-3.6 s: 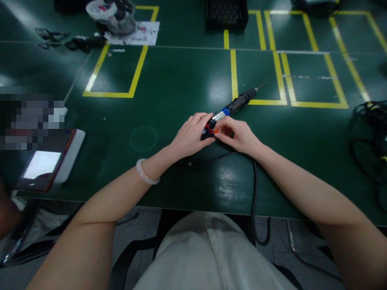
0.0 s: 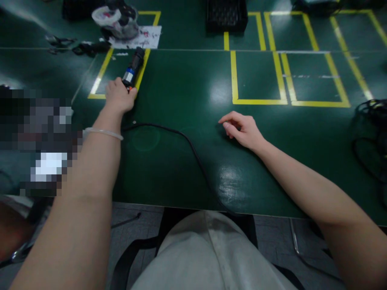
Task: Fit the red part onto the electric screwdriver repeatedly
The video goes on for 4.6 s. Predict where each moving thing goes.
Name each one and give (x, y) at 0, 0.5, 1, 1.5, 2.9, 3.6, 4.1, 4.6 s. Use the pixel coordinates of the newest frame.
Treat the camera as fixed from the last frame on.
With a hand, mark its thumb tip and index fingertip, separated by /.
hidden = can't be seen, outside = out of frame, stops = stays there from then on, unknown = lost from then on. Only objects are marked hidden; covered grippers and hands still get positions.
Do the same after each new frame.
black and blue corded electric screwdriver: (131, 71) (132, 72) (131, 72) (138, 75) (231, 112) (232, 115) (215, 106) (147, 72)
small red part: hidden (134, 92) (126, 84) (134, 86) (219, 128) (206, 125) (199, 124) hidden
left hand: (142, 85)/(131, 81) (143, 90)/(125, 84) (131, 82)/(125, 84) (142, 85)/(132, 87) (213, 139)/(219, 119) (220, 137)/(217, 120) (202, 126)/(201, 110) (151, 89)/(138, 83)
right hand: (223, 125)/(221, 125) (224, 123)/(221, 125) (223, 124)/(220, 125) (223, 124)/(219, 125) (215, 132)/(220, 129) (218, 137)/(217, 138) (230, 117)/(226, 123) (226, 121)/(223, 127)

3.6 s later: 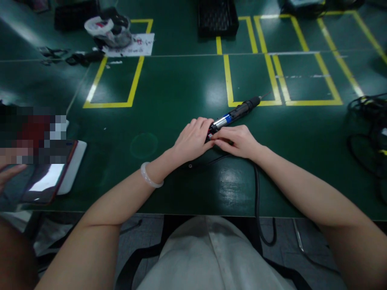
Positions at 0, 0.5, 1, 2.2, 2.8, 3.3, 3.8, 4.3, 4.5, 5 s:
black and blue corded electric screwdriver: (228, 118) (211, 109) (142, 79) (141, 81) (206, 108) (223, 115) stops
small red part: (203, 130) (195, 128) hidden (133, 93) (195, 126) (214, 132) (214, 134) (209, 136) (209, 136) (212, 138)
left hand: (218, 141)/(213, 124) (199, 131)/(197, 115) (146, 96)/(133, 90) (140, 93)/(132, 94) (198, 127)/(194, 116) (211, 142)/(210, 122) (209, 142)/(211, 121) (213, 144)/(211, 122) (214, 142)/(211, 122) (213, 141)/(212, 122)
right hand: (216, 141)/(214, 141) (226, 121)/(223, 127) (223, 125)/(220, 130) (221, 126)/(219, 131) (216, 134)/(210, 127) (214, 131)/(217, 132) (212, 138)/(214, 136) (213, 145)/(211, 144) (213, 144)/(211, 144) (221, 130)/(215, 127)

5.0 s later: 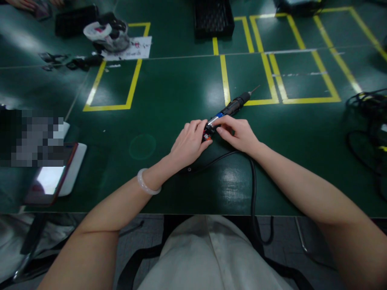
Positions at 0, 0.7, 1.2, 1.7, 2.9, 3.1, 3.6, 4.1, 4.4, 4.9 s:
black and blue corded electric screwdriver: (220, 115) (183, 98) (134, 76) (131, 75) (222, 118) (221, 117) (221, 118) (222, 119) (221, 117) (204, 106)
small red part: (209, 138) (176, 117) (150, 100) (125, 85) (208, 135) (206, 136) (211, 136) (206, 138) (207, 137) (191, 125)
left hand: (210, 141)/(209, 122) (178, 120)/(172, 105) (138, 93)/(126, 88) (132, 85)/(123, 87) (207, 138)/(208, 122) (210, 140)/(208, 122) (207, 144)/(208, 121) (210, 143)/(207, 122) (209, 141)/(207, 122) (193, 128)/(189, 111)
right hand: (217, 129)/(212, 127) (219, 126)/(215, 125) (219, 126)/(215, 125) (218, 127)/(214, 126) (207, 141)/(205, 135) (207, 137)/(210, 135) (207, 141)/(211, 139) (208, 147)/(207, 144) (215, 130)/(216, 134) (218, 122)/(220, 130)

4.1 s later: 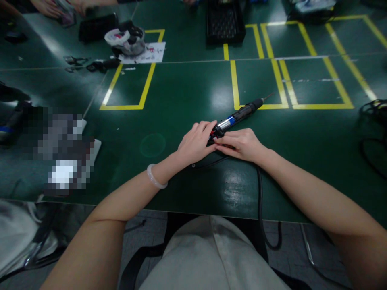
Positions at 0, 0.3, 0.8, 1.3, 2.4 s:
black and blue corded electric screwdriver: (232, 121) (231, 119) (214, 108) (157, 80) (152, 79)
small red part: (216, 139) (216, 138) (201, 126) hidden (147, 88)
left hand: (219, 144)/(217, 123) (218, 142)/(216, 124) (202, 129)/(200, 112) (164, 92)/(152, 87) (153, 83)/(144, 91)
right hand: (218, 148)/(216, 145) (225, 131)/(226, 135) (229, 123)/(230, 132) (228, 125)/(229, 133) (226, 127)/(228, 134)

